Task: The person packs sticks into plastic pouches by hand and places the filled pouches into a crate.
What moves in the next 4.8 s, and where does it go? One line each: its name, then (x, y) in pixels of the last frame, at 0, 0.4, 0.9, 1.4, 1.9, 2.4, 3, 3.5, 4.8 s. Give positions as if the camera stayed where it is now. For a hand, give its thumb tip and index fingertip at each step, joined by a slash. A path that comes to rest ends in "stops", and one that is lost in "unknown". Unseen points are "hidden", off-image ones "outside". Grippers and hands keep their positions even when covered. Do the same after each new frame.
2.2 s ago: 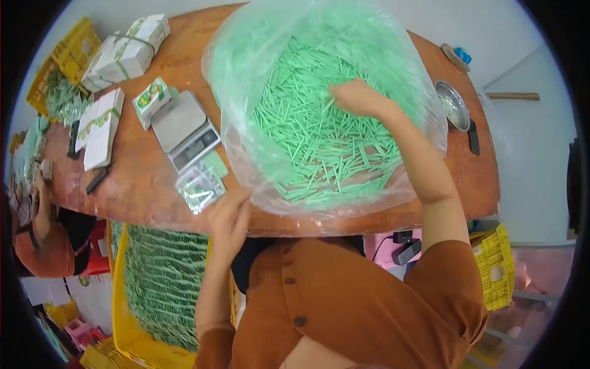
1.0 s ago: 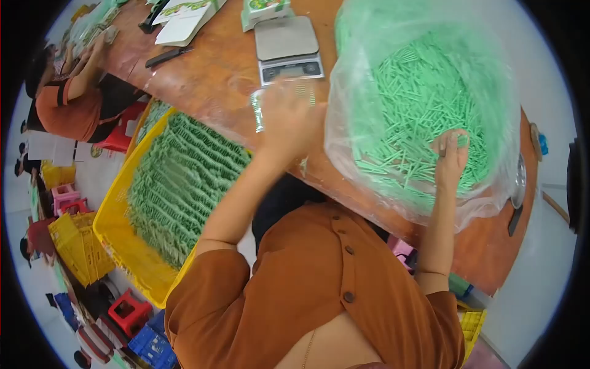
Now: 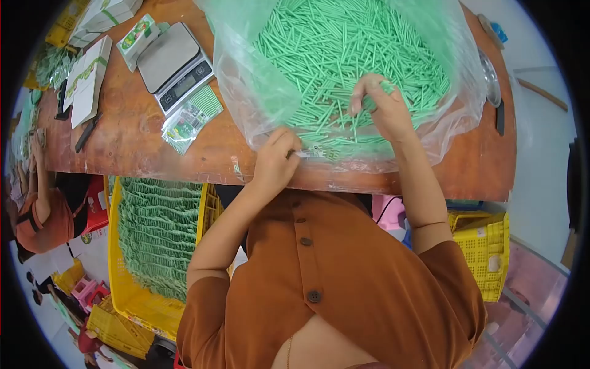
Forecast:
clear printed plastic pouch: (315, 151) (316, 145) (312, 151) (238, 184) hidden hidden hidden hidden hidden
clear printed plastic pouch: hidden hidden hidden hidden hidden (183, 127) (183, 127) (183, 127) (304, 140)
bunch of green sticks: (385, 88) (368, 105) (316, 144) (246, 175) hidden hidden hidden hidden hidden
bunch of green sticks: hidden hidden hidden hidden hidden hidden (354, 12) (368, 43) (389, 84)
left hand: (297, 159)/(299, 151) (308, 152)/(292, 151) (306, 150)/(304, 147) (232, 191)/(219, 159) (131, 290)/(128, 287) (140, 285)/(141, 288) (161, 177)/(158, 161) (328, 18)/(345, 17) (295, 156)/(295, 151)
right hand: (366, 80)/(356, 94) (356, 92)/(335, 115) (309, 140)/(296, 111) (256, 155)/(242, 162) (264, 128)/(256, 128) (343, 21)/(340, 11) (353, 13)/(356, 8) (362, 42)/(354, 33) (366, 79)/(363, 89)

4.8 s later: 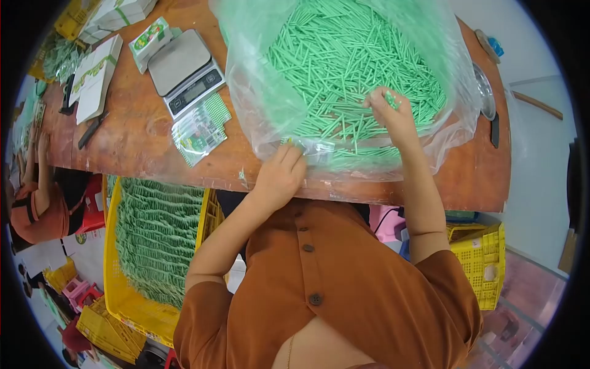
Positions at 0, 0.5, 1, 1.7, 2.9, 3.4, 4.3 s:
clear printed plastic pouch: (309, 150) (310, 149) (313, 132) hidden hidden hidden hidden
bunch of green sticks: (390, 100) (360, 114) (315, 132) hidden hidden hidden hidden
left hand: (301, 165)/(301, 160) (302, 159)/(295, 155) (299, 132)/(306, 128) (121, 291)/(120, 291) (283, 54)/(278, 35) (374, 26)/(377, 41) (210, 98)/(192, 84)
right hand: (369, 94)/(366, 104) (344, 103)/(314, 117) (322, 133)/(326, 123) (300, 128)/(291, 124) (359, 67)/(359, 64) (368, 83)/(376, 82) (360, 71)/(368, 70)

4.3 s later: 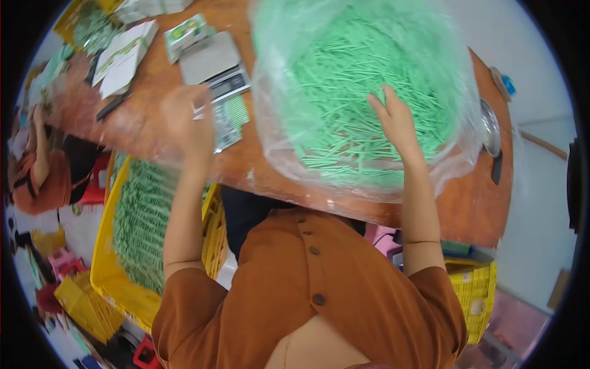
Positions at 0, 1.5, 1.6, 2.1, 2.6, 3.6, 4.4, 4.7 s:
clear printed plastic pouch: (214, 127) (333, 164) (333, 165) (333, 157) (334, 155) (324, 101) hidden hidden
bunch of green sticks: (380, 97) (404, 130) (399, 135) (355, 139) (358, 136) (322, 102) hidden hidden
left hand: (236, 98)/(222, 82) (323, 169)/(323, 165) (326, 169)/(322, 163) (331, 161)/(323, 154) (330, 159)/(325, 152) (306, 117)/(299, 94) (120, 265)/(119, 265) (115, 262)/(115, 267)
right hand: (372, 95)/(381, 96) (387, 124)/(375, 135) (385, 125)/(365, 136) (340, 128)/(329, 130) (343, 127)/(327, 136) (357, 101)/(350, 90) (349, 110)/(346, 103) (361, 135)/(360, 113)

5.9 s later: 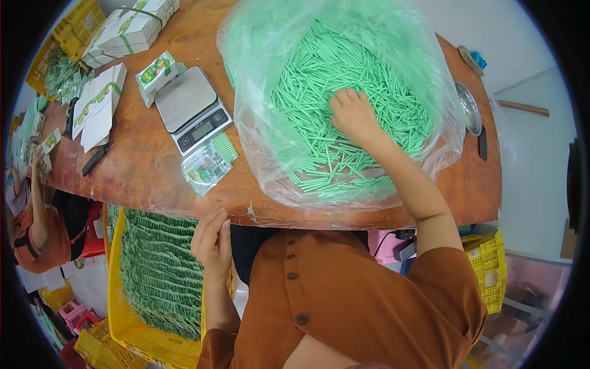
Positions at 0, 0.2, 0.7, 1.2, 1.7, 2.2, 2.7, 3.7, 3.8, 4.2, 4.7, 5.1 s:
clear printed plastic pouch: (206, 170) (206, 170) (206, 170) (206, 170) (237, 203) (258, 188) (326, 168) (122, 318) hidden hidden hidden hidden
bunch of green sticks: (334, 105) (335, 102) (347, 96) (376, 82) (349, 109) (367, 115) (337, 151) (121, 322) hidden hidden hidden hidden
left hand: (226, 220)/(224, 215) (229, 220)/(226, 215) (274, 164)/(274, 155) (342, 53)/(350, 59) (251, 233)/(236, 207) (255, 199)/(248, 203) (324, 165)/(316, 163) (121, 322)/(119, 323) (129, 319)/(130, 320) (134, 301)/(135, 300) (119, 290)/(115, 286) (198, 222)/(195, 215)
right hand: (340, 112)/(338, 106) (340, 108)/(340, 103) (346, 102)/(342, 95) (379, 80)/(361, 77) (345, 110)/(339, 100) (349, 110)/(347, 110) (324, 148)/(311, 147) (279, 142)/(276, 142) (307, 125)/(302, 126) (371, 107)/(367, 103) (339, 88)/(342, 83) (343, 84)/(347, 77)

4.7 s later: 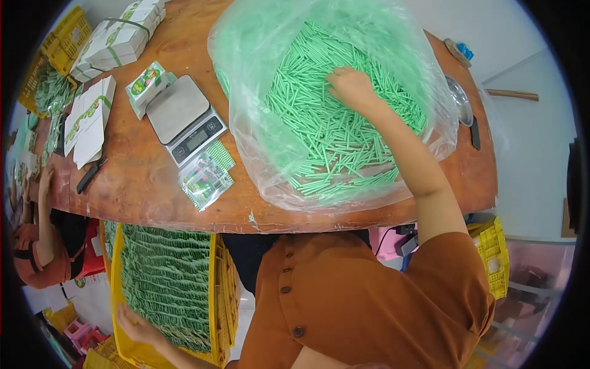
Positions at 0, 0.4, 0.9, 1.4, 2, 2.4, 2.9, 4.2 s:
clear printed plastic pouch: (206, 183) (206, 183) (206, 183) (206, 183) (230, 224) (277, 203) (330, 171) (313, 141)
bunch of green sticks: (329, 84) (337, 80) (337, 109) (377, 93) (344, 124) (358, 124) (351, 150) (314, 140)
left hand: (124, 309)/(120, 305) (200, 234)/(198, 227) (332, 86)/(322, 69) (290, 124)/(274, 98) (229, 239)/(227, 225) (271, 209)/(271, 206) (325, 181)/(309, 177) (299, 161)/(296, 141)
right hand: (332, 89)/(334, 83) (336, 85)/(339, 77) (332, 116)/(322, 98) (361, 95)/(362, 89) (330, 126)/(328, 129) (343, 123)/(337, 125) (340, 145)/(322, 152) (332, 127)/(329, 116)

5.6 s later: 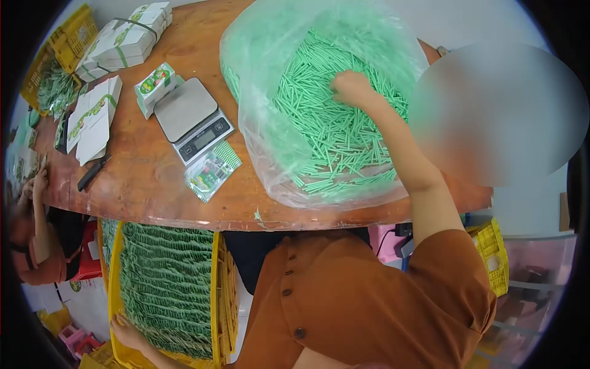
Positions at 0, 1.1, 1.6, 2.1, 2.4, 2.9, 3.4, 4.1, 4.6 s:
clear printed plastic pouch: (208, 175) (208, 175) (208, 175) (208, 175) (231, 197) (247, 224) (332, 170) (328, 162) (125, 341)
bunch of green sticks: (335, 89) (354, 104) (349, 84) (369, 78) (347, 117) (354, 123) (376, 134) (326, 166) (124, 344)
left hand: (119, 315)/(115, 317) (352, 81)/(347, 73) (330, 75)/(330, 77) (327, 98)/(303, 73) (255, 216)/(230, 195) (241, 231)/(245, 222) (334, 181)/(320, 175) (322, 184)/(320, 167) (125, 343)/(124, 345)
right hand: (338, 94)/(337, 91) (345, 110)/(339, 101) (355, 88)/(350, 82) (361, 85)/(356, 81) (332, 119)/(331, 121) (340, 125)/(337, 127) (363, 129)/(347, 142) (338, 162)/(330, 160) (291, 174)/(280, 169)

